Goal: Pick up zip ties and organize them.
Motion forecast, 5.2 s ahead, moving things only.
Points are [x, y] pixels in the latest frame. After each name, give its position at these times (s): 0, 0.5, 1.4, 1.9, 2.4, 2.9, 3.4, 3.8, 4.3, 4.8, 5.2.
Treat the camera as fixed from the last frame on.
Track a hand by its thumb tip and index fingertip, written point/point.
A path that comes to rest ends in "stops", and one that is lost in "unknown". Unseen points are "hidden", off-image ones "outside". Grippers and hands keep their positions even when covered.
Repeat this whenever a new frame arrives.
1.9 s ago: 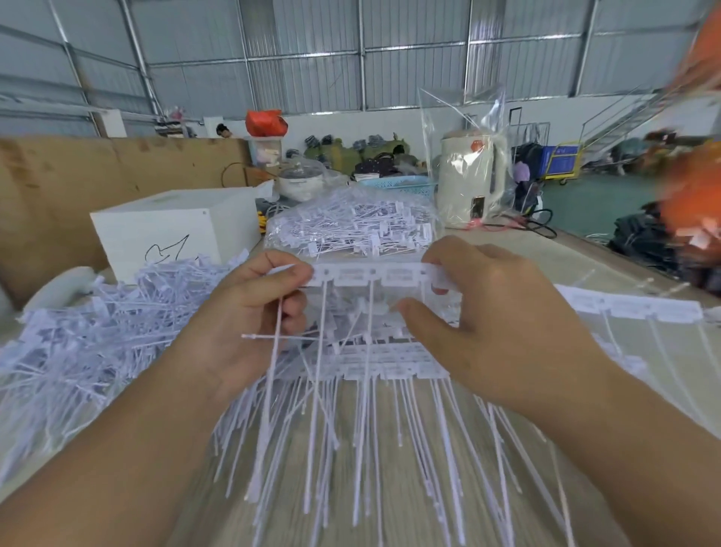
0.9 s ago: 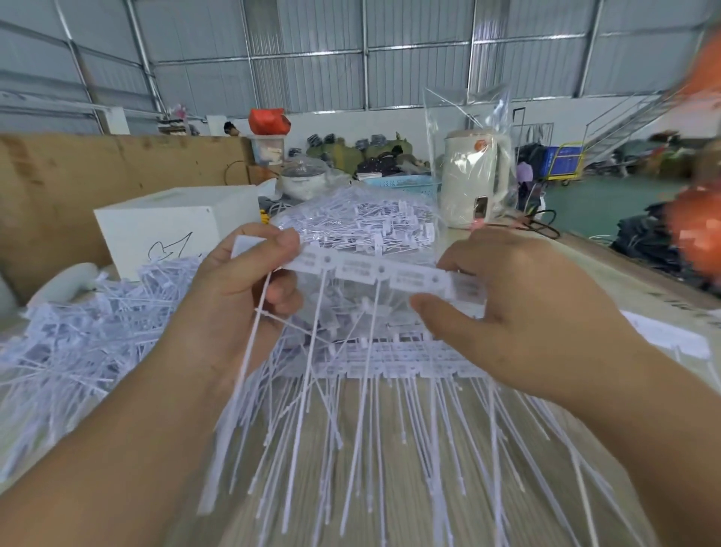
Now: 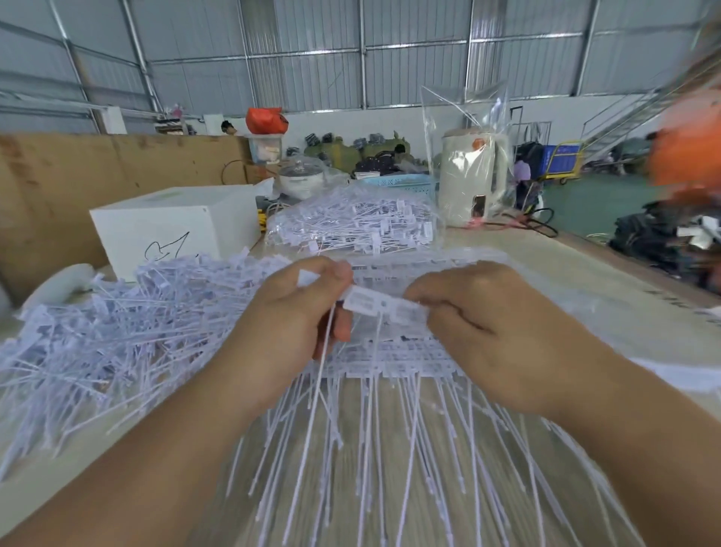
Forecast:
first bunch of white tag zip ties: [377, 314] [382, 336] [385, 337] [386, 327] [384, 322] [381, 324] [379, 313] [391, 329] [377, 328] [364, 317] [381, 328]
left hand: [353, 258]/[357, 291] [382, 303]/[374, 349] [395, 293]/[410, 314] [380, 282]/[407, 303] [378, 275]/[397, 301] [379, 282]/[395, 307] [382, 284]/[378, 302] [392, 293]/[402, 294] [377, 300]/[389, 297] [378, 289]/[381, 278] [422, 329]/[409, 299]
right hand: [425, 301]/[430, 332] [384, 332]/[405, 354] [375, 339]/[367, 287] [391, 317]/[434, 354] [394, 292]/[388, 298] [394, 310]/[379, 307] [372, 302]/[427, 335] [366, 332]/[364, 261] [384, 331]/[426, 353] [425, 245]/[477, 297] [368, 353]/[391, 314]

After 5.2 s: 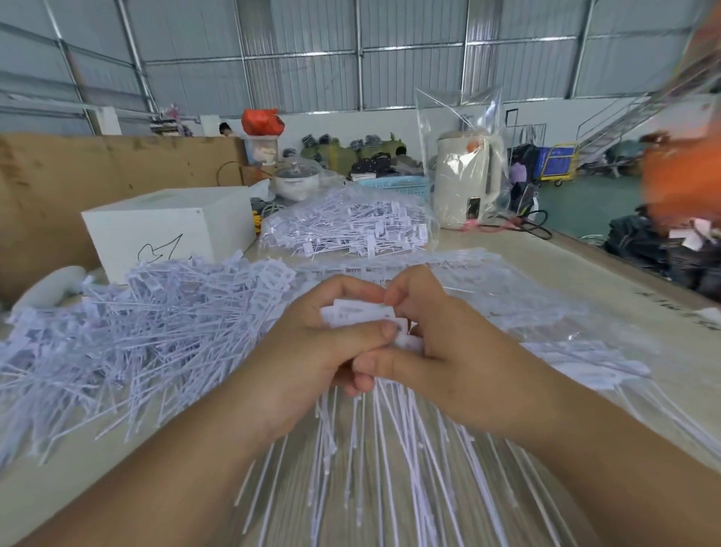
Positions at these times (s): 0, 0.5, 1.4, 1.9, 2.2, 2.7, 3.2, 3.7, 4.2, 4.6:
first bunch of white tag zip ties: [372, 333] [370, 339] [372, 334] [361, 332] [359, 320] [377, 335] [359, 334] [347, 312] [368, 323] [357, 327]
left hand: [412, 333]/[399, 304] [407, 347]/[398, 319] [402, 346]/[401, 305] [387, 342]/[380, 303] [369, 307]/[363, 280] [401, 345]/[396, 303] [390, 331]/[374, 294] [362, 285]/[348, 266] [408, 316]/[392, 291] [381, 325]/[374, 287]
right hand: [357, 357]/[382, 318] [382, 357]/[424, 378] [349, 362]/[356, 260] [379, 337]/[441, 357] [444, 231]/[467, 281] [367, 376]/[369, 274] [382, 343]/[440, 363] [453, 222]/[485, 279] [366, 343]/[359, 297] [384, 325]/[377, 280]

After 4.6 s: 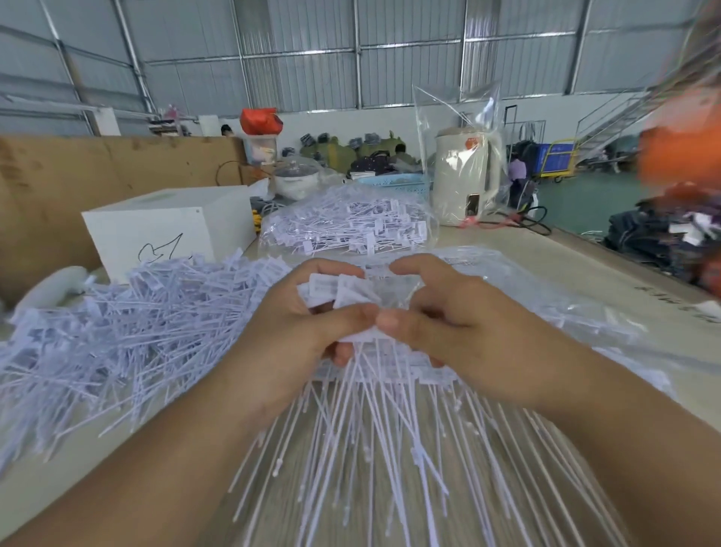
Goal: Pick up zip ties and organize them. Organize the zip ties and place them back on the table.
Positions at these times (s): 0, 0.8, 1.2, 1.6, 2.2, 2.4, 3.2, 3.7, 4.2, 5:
first bunch of white tag zip ties: [355, 321] [361, 325] [359, 324] [351, 322] [358, 322] [360, 312] [337, 314] [341, 321] [337, 318] [335, 312]
left hand: [379, 319]/[372, 282] [383, 318]/[386, 293] [392, 317]/[400, 306] [384, 301]/[387, 298] [374, 288]/[379, 281] [369, 277]/[385, 276] [374, 286]/[364, 262] [380, 314]/[368, 268] [378, 308]/[355, 263] [355, 282]/[353, 261]
right hand: [381, 319]/[375, 275] [372, 337]/[419, 366] [374, 333]/[430, 355] [362, 328]/[379, 348] [370, 323]/[385, 349] [369, 304]/[389, 335] [369, 293]/[387, 320] [357, 348]/[372, 315] [378, 339]/[414, 369] [374, 303]/[392, 316]

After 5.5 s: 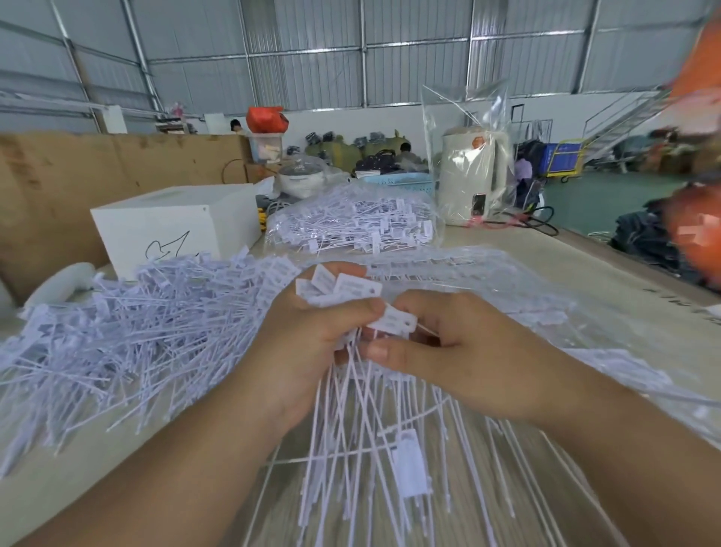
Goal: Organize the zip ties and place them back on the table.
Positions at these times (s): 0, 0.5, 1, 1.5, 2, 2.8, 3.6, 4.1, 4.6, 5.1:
first bunch of white tag zip ties: [354, 321] [272, 292] [274, 287] [272, 287] [270, 283] [375, 325] [216, 282] [283, 311] hidden hidden
second bunch of white tag zip ties: hidden hidden hidden hidden hidden hidden [396, 343] [408, 333] [401, 299] [398, 302]
left hand: [382, 307]/[372, 273] [277, 252]/[262, 243] [272, 244]/[265, 229] [268, 242]/[257, 224] [265, 247]/[257, 225] [417, 353]/[404, 286] [236, 259]/[227, 247] [304, 283]/[252, 235] [315, 300]/[294, 267] [375, 293]/[366, 316]
right hand: [365, 341]/[374, 339] [389, 409]/[405, 393] [358, 342]/[388, 374] [346, 404]/[328, 344] [393, 330]/[381, 329] [392, 279]/[407, 282] [410, 340]/[390, 318] [422, 333]/[410, 330] [470, 311]/[436, 297] [445, 307]/[417, 308]

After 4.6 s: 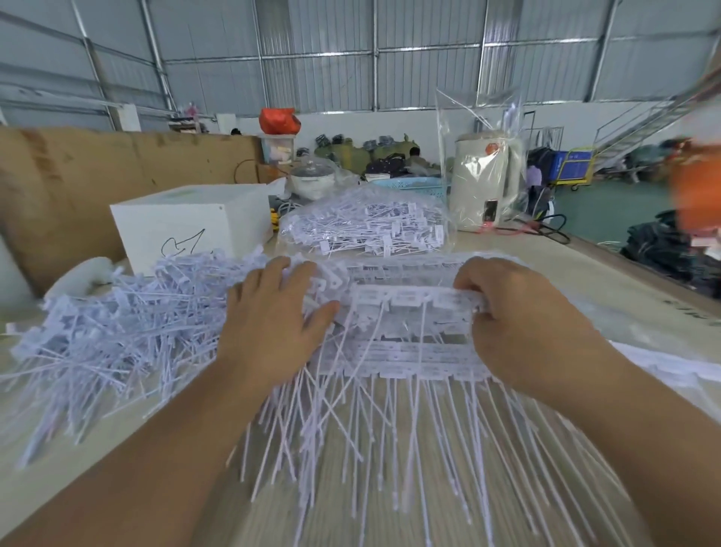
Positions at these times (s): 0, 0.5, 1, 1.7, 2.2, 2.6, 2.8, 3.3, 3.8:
second bunch of white tag zip ties: [422, 302] [421, 305] [415, 340] [406, 333] [406, 329] [384, 301] [408, 320] [404, 336] [397, 309]
left hand: [333, 301]/[312, 268] [400, 296]/[389, 318] [410, 315]/[398, 335] [401, 278]/[413, 314] [412, 308]/[423, 312] [385, 276]/[404, 276] [413, 284]/[431, 287] [409, 313]/[425, 309] [405, 284]/[406, 279]
right hand: [491, 316]/[458, 301] [466, 311]/[441, 312] [408, 354]/[423, 366] [389, 342]/[382, 288] [404, 330]/[414, 363] [453, 247]/[491, 298] [400, 315]/[398, 286] [409, 354]/[447, 373] [399, 302]/[419, 342]

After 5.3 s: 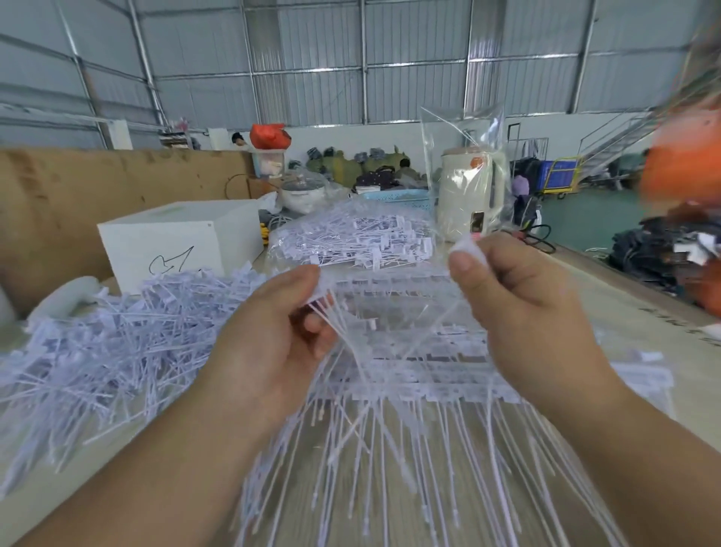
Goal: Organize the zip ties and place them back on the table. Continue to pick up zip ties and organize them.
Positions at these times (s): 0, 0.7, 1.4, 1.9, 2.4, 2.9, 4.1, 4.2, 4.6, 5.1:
second bunch of white tag zip ties: [324, 305] [377, 338] [382, 345] [372, 343] [372, 322] [377, 336] [361, 328] [361, 321] [365, 327] [362, 328]
left hand: [327, 275]/[329, 273] [387, 316]/[386, 299] [406, 324]/[404, 307] [391, 329]/[388, 306] [384, 302]/[373, 280] [426, 343]/[396, 304] [388, 318]/[386, 307] [383, 300]/[384, 303] [384, 304]/[387, 309] [393, 319]/[389, 311]
right hand: [460, 252]/[467, 282] [388, 347]/[409, 365] [370, 368]/[366, 328] [398, 337]/[455, 365] [410, 299]/[403, 300] [368, 355]/[374, 334] [393, 329]/[418, 356] [389, 317]/[404, 347] [385, 331]/[388, 295] [389, 337]/[388, 322]

